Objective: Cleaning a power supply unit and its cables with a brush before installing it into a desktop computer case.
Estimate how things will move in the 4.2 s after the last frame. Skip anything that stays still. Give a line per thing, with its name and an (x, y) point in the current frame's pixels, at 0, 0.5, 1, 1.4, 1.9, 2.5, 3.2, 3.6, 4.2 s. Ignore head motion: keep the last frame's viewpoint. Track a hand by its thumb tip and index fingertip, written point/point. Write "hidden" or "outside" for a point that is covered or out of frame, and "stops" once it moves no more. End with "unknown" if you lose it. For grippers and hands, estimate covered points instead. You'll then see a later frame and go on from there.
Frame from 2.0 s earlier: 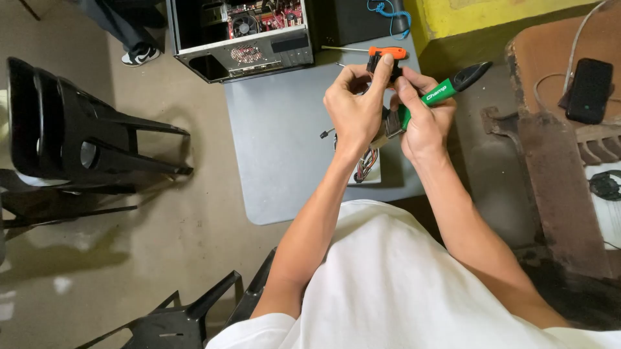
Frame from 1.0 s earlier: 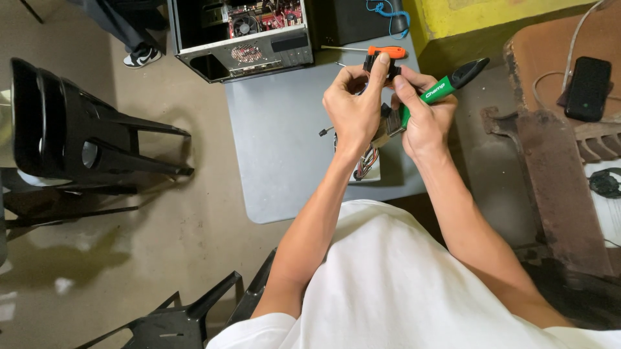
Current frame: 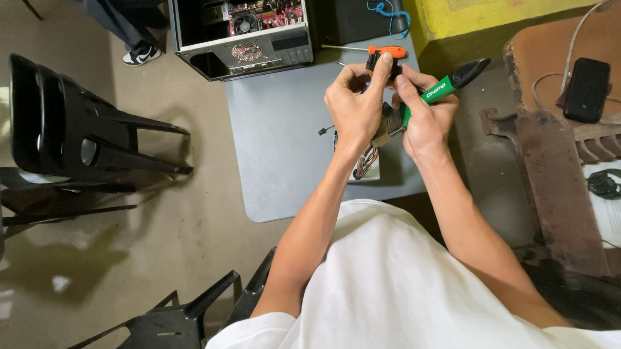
green-handled paintbrush: (431, 95) (426, 105) (431, 120) (437, 124) (425, 126) (427, 119) (419, 115) stops
power supply unit with cables: (369, 154) (372, 148) (371, 149) (372, 155) (375, 141) (373, 136) stops
left hand: (387, 58)/(380, 82) (389, 61)/(384, 78) (389, 73)/(392, 68) (396, 87)/(394, 75) (372, 79)/(378, 72) (363, 86)/(366, 77) (358, 83)/(360, 74) (361, 82)/(363, 72) (362, 80)/(365, 73)
right hand: (399, 78)/(403, 69) (403, 82)/(407, 57) (407, 90)/(407, 72) (413, 90)/(411, 78) (397, 96)/(396, 77) (386, 96)/(392, 90) (379, 94)/(387, 91) stops

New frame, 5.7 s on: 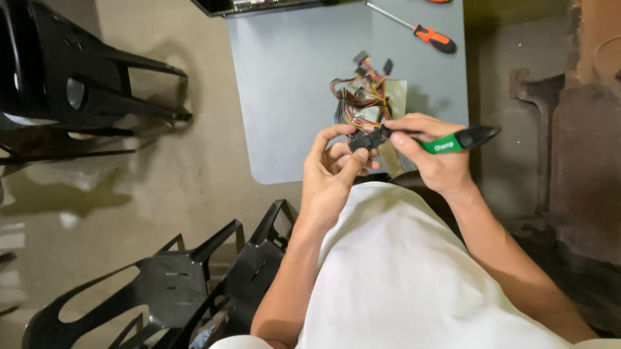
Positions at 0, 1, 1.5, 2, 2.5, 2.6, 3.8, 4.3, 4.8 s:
green-handled paintbrush: (440, 146) (411, 134) (415, 137) (419, 142) (417, 146) (417, 146) (416, 145) (411, 143) (405, 150)
power supply unit with cables: (374, 107) (351, 111) stops
left hand: (366, 152)/(354, 130) (345, 154)/(342, 144) (349, 155)/(341, 143) (352, 157)/(327, 154) (351, 155)/(330, 158) (350, 155)/(329, 159) (357, 145)/(328, 150) (359, 147)/(330, 146) (355, 144)/(324, 144)
right hand: (392, 136)/(389, 128) (376, 147)/(370, 135) (377, 153)/(372, 138) (369, 143)/(373, 127) (367, 145)/(370, 134) (367, 146)/(370, 135) (366, 150)/(373, 136) (368, 145)/(371, 138) (366, 144)/(367, 144)

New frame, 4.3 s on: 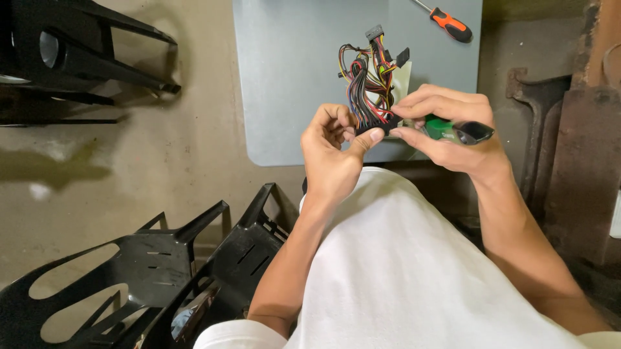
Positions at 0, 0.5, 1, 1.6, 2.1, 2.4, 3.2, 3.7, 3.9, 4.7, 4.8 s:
green-handled paintbrush: (441, 129) (437, 135) (454, 134) (462, 145) (464, 142) (462, 140) (469, 134) (465, 136) (464, 136) (463, 159) (464, 156)
left hand: (379, 130)/(348, 127) (375, 127)/(340, 124) (390, 132)/(349, 133) (396, 138)/(356, 142) (394, 137)/(353, 140) (393, 135)/(352, 137) (393, 127)/(351, 131) (394, 128)/(356, 122) (395, 123)/(391, 104) (407, 136)/(400, 110) (406, 134)/(397, 109)
right hand: (393, 128)/(398, 120) (392, 126)/(395, 126) (404, 119)/(409, 121) (413, 122)/(421, 121) (409, 126)/(417, 123) (407, 124)/(416, 123) (414, 131)/(417, 123) (408, 131)/(411, 122) (409, 125)/(410, 119) (418, 124)/(415, 107) (418, 124)/(417, 107)

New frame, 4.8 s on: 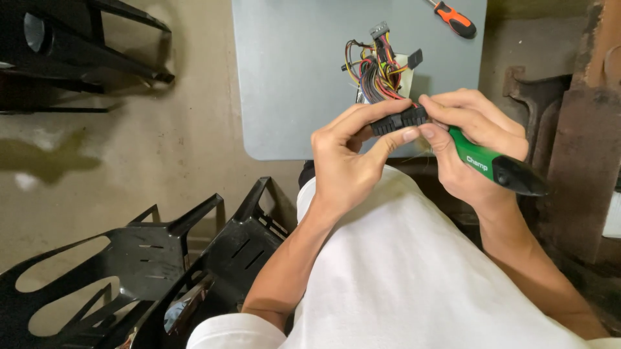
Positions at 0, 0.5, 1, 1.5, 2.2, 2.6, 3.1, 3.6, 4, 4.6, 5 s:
green-handled paintbrush: (473, 156) (479, 154) (482, 137) (468, 104) (478, 104) (475, 117) (476, 129) (468, 141) (465, 135) (469, 128) (465, 121)
power supply unit with cables: (385, 82) (391, 82) (390, 82) (397, 111) (387, 104) (394, 88) (394, 85) (391, 85) (389, 83) stops
left hand: (413, 131)/(405, 105) (421, 132)/(414, 106) (418, 129)/(409, 101) (373, 96)/(388, 81) (378, 93)/(378, 71) (393, 110)/(388, 85) (396, 109)/(388, 88) (402, 108)/(387, 85) (399, 111)/(385, 86) (401, 119)/(392, 95) (395, 121)/(388, 96)
right hand: (426, 121)/(425, 104) (434, 117)/(431, 102) (425, 115)/(426, 95) (401, 87)/(400, 61) (407, 76)/(407, 80) (406, 102)/(413, 86) (421, 93)/(414, 81) (419, 103)/(412, 90) (406, 107)/(408, 91) (405, 107)/(407, 92) (401, 105)/(403, 93)

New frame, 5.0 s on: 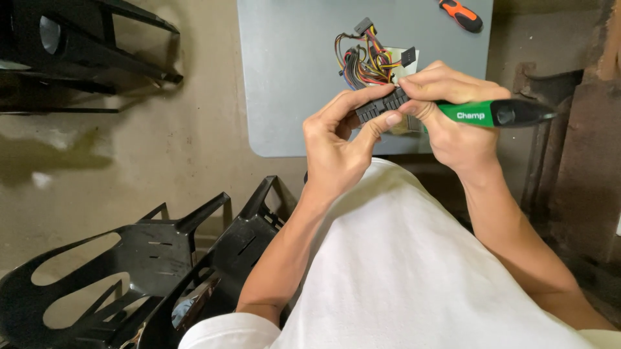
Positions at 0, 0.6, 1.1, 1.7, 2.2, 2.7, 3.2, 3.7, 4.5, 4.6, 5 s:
green-handled paintbrush: (466, 113) (472, 103) (450, 79) (496, 59) (507, 29) (420, 83) (403, 88) (410, 80) (398, 94) (395, 99) (402, 102)
power supply unit with cables: (386, 76) (395, 70) (385, 94) (376, 90) (384, 68) (378, 98) (380, 79) (382, 83) (388, 70) stops
left hand: (395, 114)/(388, 89) (413, 108)/(408, 73) (391, 63)/(401, 55) (338, 37)/(383, 8) outside (362, 57)/(364, 77) (363, 64)/(361, 68) (351, 34)/(361, 48) (344, 27)/(372, 35) (340, 27)/(374, 31) (356, 34)/(376, 34)
right hand: (401, 99)/(404, 87) (417, 82)/(410, 80) (410, 62)/(396, 65) outside/(403, 31) outside (404, 55)/(404, 47) (389, 73)/(389, 74) (395, 71)/(391, 68) (376, 86)/(382, 95) (374, 92)/(380, 102) (379, 96)/(384, 102)

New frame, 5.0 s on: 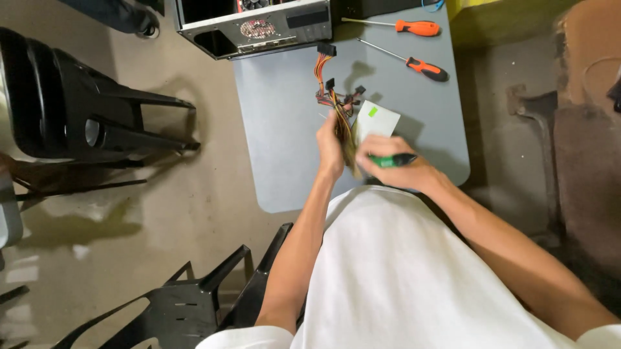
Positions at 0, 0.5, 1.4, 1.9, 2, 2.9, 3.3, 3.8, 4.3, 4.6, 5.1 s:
green-handled paintbrush: (380, 161) (404, 128) (396, 137) (399, 126) (404, 104) (395, 115) (391, 127) (394, 115) (390, 124) (386, 142) (407, 124)
power supply unit with cables: (367, 131) (362, 138) (368, 139) (370, 139) (370, 140) (363, 144) (365, 136) (368, 142) (364, 146) (375, 127) (369, 133)
left hand: (335, 108)/(352, 104) (341, 115)/(344, 120) (355, 117)/(355, 127) (345, 113)/(357, 126) (337, 115)/(356, 126) (337, 109)/(354, 121) (327, 95)/(361, 103) (334, 96)/(367, 103) (345, 94)/(370, 104) (343, 94)/(367, 104) (339, 92)/(369, 104)
right hand: (360, 158)/(365, 163) (390, 117)/(387, 128) (377, 133)/(383, 143) (380, 125)/(387, 130) (392, 85)/(385, 91) (375, 113)/(372, 117) (368, 120)/(370, 128) (381, 97)/(379, 109) (367, 116)/(370, 123) (383, 108)/(383, 124) (388, 122)/(388, 120)

